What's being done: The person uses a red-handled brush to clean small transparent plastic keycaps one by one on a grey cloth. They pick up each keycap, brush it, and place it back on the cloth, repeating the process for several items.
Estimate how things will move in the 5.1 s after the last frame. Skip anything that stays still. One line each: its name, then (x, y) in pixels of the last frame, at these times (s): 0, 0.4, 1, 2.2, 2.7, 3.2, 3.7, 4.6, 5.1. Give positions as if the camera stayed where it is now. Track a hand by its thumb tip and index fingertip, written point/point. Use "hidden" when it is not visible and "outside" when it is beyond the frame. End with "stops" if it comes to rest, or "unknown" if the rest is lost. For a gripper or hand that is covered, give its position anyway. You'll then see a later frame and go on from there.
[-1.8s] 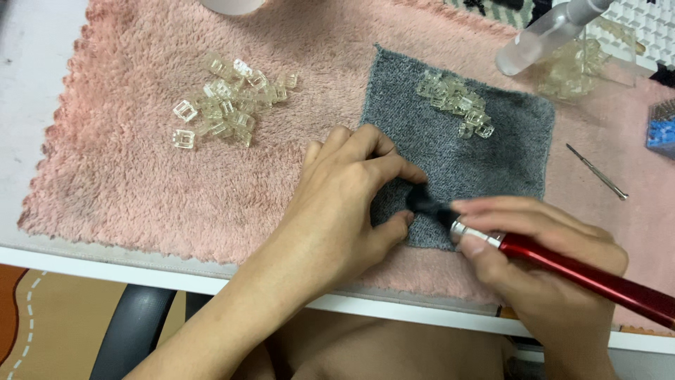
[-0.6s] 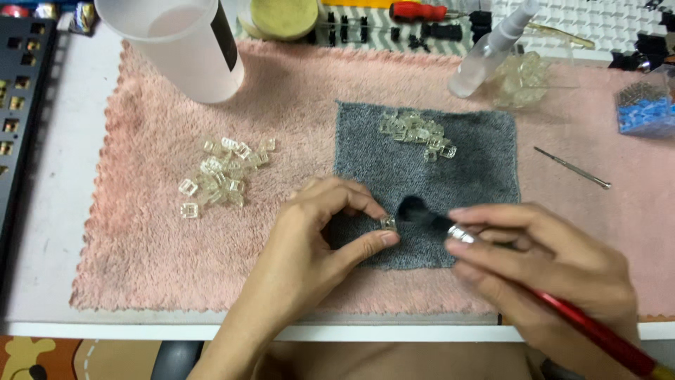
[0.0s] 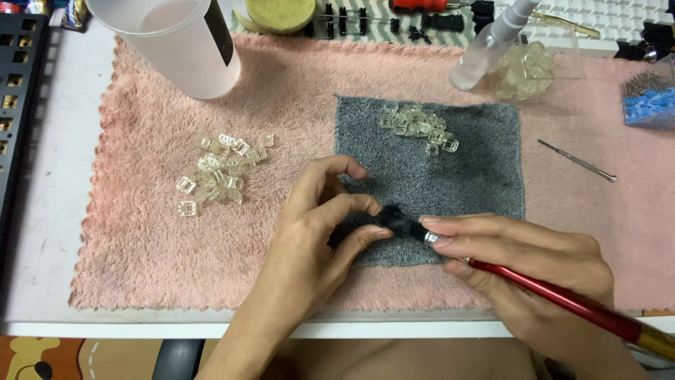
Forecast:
red-handled brush: (522, 282) (525, 283) (555, 251) (526, 291) (537, 288) (534, 293) (519, 298) (514, 292) (547, 283)
small transparent keycap: (384, 221) (385, 222) (385, 207) (373, 207) (375, 213) (375, 220) (373, 217) (382, 211) (381, 217)
left hand: (389, 230)/(379, 209) (393, 236)/(381, 214) (390, 223)/(386, 206) (364, 208)/(381, 196) (370, 210)/(381, 206) (370, 211)/(380, 212) (369, 210)/(374, 210) (373, 219)/(387, 195) (378, 230)/(385, 194)
right hand: (448, 269)/(431, 254) (451, 272)/(430, 256) (479, 233)/(473, 211) (442, 261)/(439, 235) (457, 254)/(453, 232) (459, 260)/(448, 241) (447, 268)/(439, 241) (447, 252)/(442, 231) (461, 253)/(443, 233)

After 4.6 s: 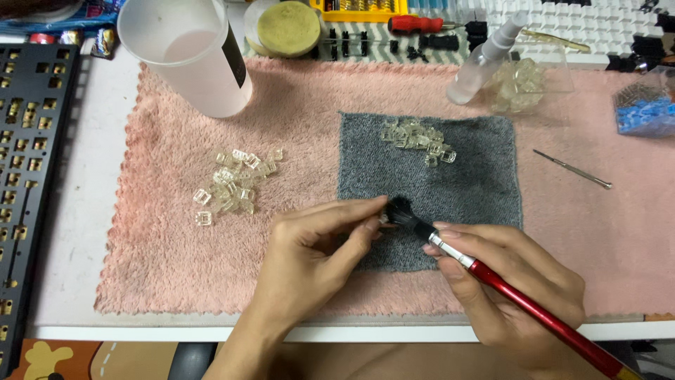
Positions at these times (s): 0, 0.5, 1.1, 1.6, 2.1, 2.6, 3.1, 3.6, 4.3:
red-handled brush: (508, 292) (538, 283) (642, 218) (638, 206) (648, 180) (624, 174) (620, 171) (636, 157) (617, 181)
small transparent keycap: hidden hidden hidden hidden hidden (424, 173) (416, 240) (371, 230) (406, 218)
left hand: (375, 226)/(388, 203) (380, 236)/(387, 202) (553, 136)/(552, 111) (504, 39)/(508, 24) (451, 172)/(418, 153) (427, 178)/(412, 178) (415, 249)/(420, 240) (367, 246)/(372, 229) (403, 234)/(396, 177)
right hand: (445, 256)/(440, 236) (458, 257)/(441, 238) (556, 190)/(543, 175) (559, 188)/(542, 173) (578, 162)/(560, 158) (569, 162)/(553, 157) (572, 169)/(554, 169) (592, 163)/(564, 169) (566, 174)/(565, 148)

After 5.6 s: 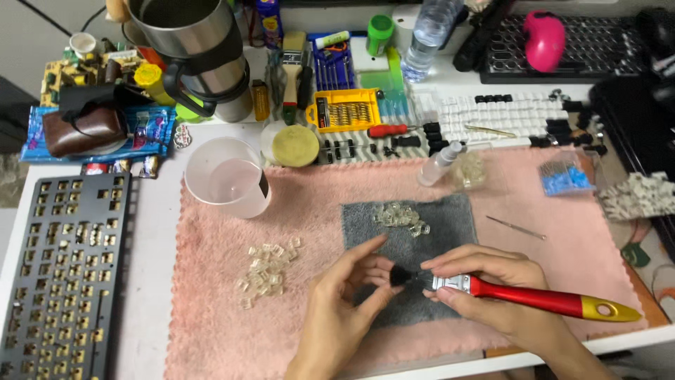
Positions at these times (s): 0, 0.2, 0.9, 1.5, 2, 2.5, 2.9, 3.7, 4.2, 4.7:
red-handled brush: (506, 294) (498, 313) (501, 309) (498, 296) (498, 304) (501, 294) (503, 288) (518, 306) (517, 314) (515, 322)
small transparent keycap: (392, 281) (389, 293) (402, 266) (402, 258) (405, 260) (399, 264) (399, 269) (417, 269) (415, 271) (413, 274)
left hand: (399, 289)/(385, 239) (400, 300)/(381, 242) (405, 277)/(358, 229) (403, 267)/(359, 222) (406, 269)/(360, 223) (400, 271)/(368, 223) (399, 271)/(375, 219) (417, 279)/(378, 225) (418, 280)/(371, 225) (417, 282)/(372, 225)
right hand: (438, 295)/(432, 281) (434, 306)/(426, 292) (435, 285)/(437, 272) (434, 275)/(437, 265) (436, 280)/(432, 271) (444, 277)/(436, 270) (444, 277)/(438, 274) (459, 288)/(453, 269) (457, 300)/(450, 281) (447, 309)/(443, 289)

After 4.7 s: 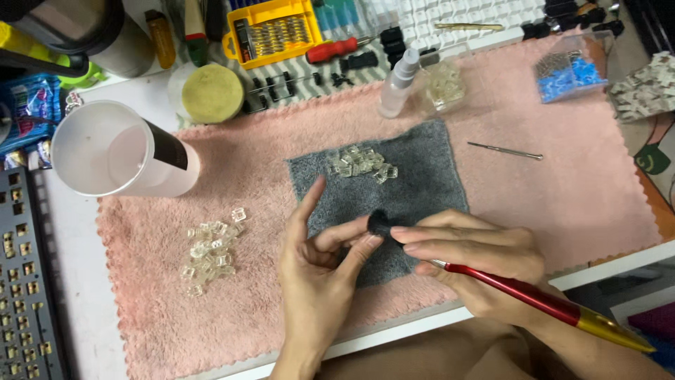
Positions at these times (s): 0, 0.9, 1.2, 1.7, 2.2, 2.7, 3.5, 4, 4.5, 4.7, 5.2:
red-handled brush: (491, 279) (522, 241) (503, 239) (509, 210) (505, 209) (496, 220) (491, 235) (505, 228) (517, 201) (463, 210) (526, 98)
small transparent keycap: (374, 231) (367, 218) (375, 214) (358, 223) (356, 221) (352, 217) (361, 225) (362, 220) (374, 218) (407, 213) hidden
left hand: (378, 241)/(321, 179) (361, 229)/(366, 214) (363, 220)/(371, 211) (354, 231)/(363, 227) (354, 234)/(365, 230) (351, 226)/(357, 225) (370, 238)/(353, 220) (364, 231)/(356, 215) (375, 226)/(363, 220) (406, 219)/(405, 216) (384, 198)/(370, 182)
right hand: (411, 271)/(404, 249) (452, 233)/(449, 223) (430, 230)/(427, 209) (430, 214)/(414, 210) (424, 213)/(410, 209) (415, 214)/(401, 204) (412, 230)/(400, 214) (425, 226)/(410, 214) (445, 218)/(427, 225) (412, 222)/(413, 255) (472, 94)/(444, 103)

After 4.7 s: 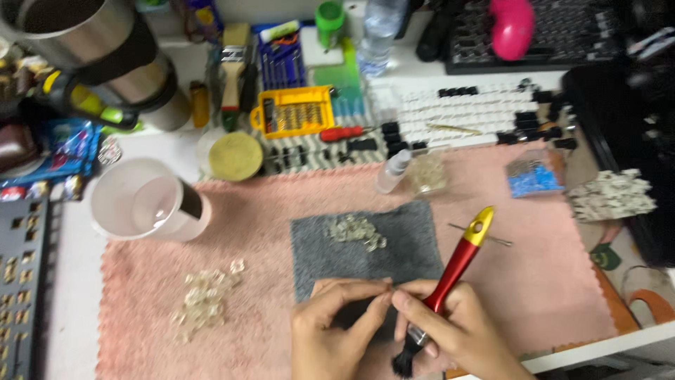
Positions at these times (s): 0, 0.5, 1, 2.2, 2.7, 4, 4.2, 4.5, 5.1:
red-handled brush: (441, 290) (492, 202) (487, 246) (412, 290) (424, 283) (415, 288) (419, 282) (409, 295) (459, 266)
left hand: (390, 294)/(389, 292) (371, 270)/(360, 253) (372, 257)/(358, 240) (360, 302)/(357, 285) (356, 301)/(354, 289) (357, 301)/(353, 289) (360, 302)/(356, 288) (360, 302)/(357, 287) (351, 300)/(362, 282)
right hand: (395, 296)/(394, 328) (450, 193)/(428, 194) (447, 239)/(425, 230) (364, 301)/(362, 290) (370, 301)/(368, 294) (365, 297)/(365, 288) (370, 301)/(366, 293) (366, 299)/(364, 289) (399, 283)/(394, 272)

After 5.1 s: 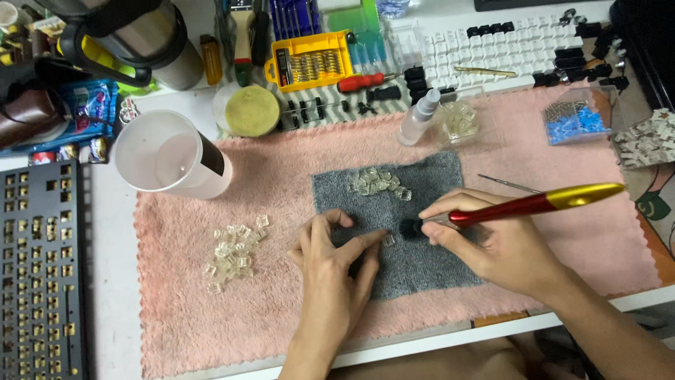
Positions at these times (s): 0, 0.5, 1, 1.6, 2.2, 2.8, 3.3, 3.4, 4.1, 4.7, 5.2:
red-handled brush: (493, 212) (463, 263) (453, 250) (485, 218) (474, 260) (476, 260) (463, 244) (467, 237) (440, 228) (467, 239) (495, 269)
small transparent keycap: (388, 240) (386, 241) (383, 240) (395, 250) (395, 251) (390, 253) (391, 248) (396, 249) (395, 245) (349, 262) (355, 263)
left hand: (377, 250)/(387, 232) (391, 249)/(378, 240) (390, 247)/(377, 242) (393, 252)/(386, 253) (392, 258)/(391, 243) (392, 259)/(387, 253) (392, 257)/(392, 251) (395, 257)/(394, 250) (394, 259)/(391, 239) (376, 288)/(368, 239) (358, 274)/(362, 260)
right hand: (427, 230)/(421, 220) (407, 253)/(401, 240) (400, 252)/(390, 237) (426, 238)/(417, 230) (417, 258)/(415, 254) (417, 256)/(411, 248) (415, 247)/(412, 246) (425, 245)/(423, 248) (408, 239)/(411, 245) (413, 252)/(416, 259) (423, 265)/(414, 262)

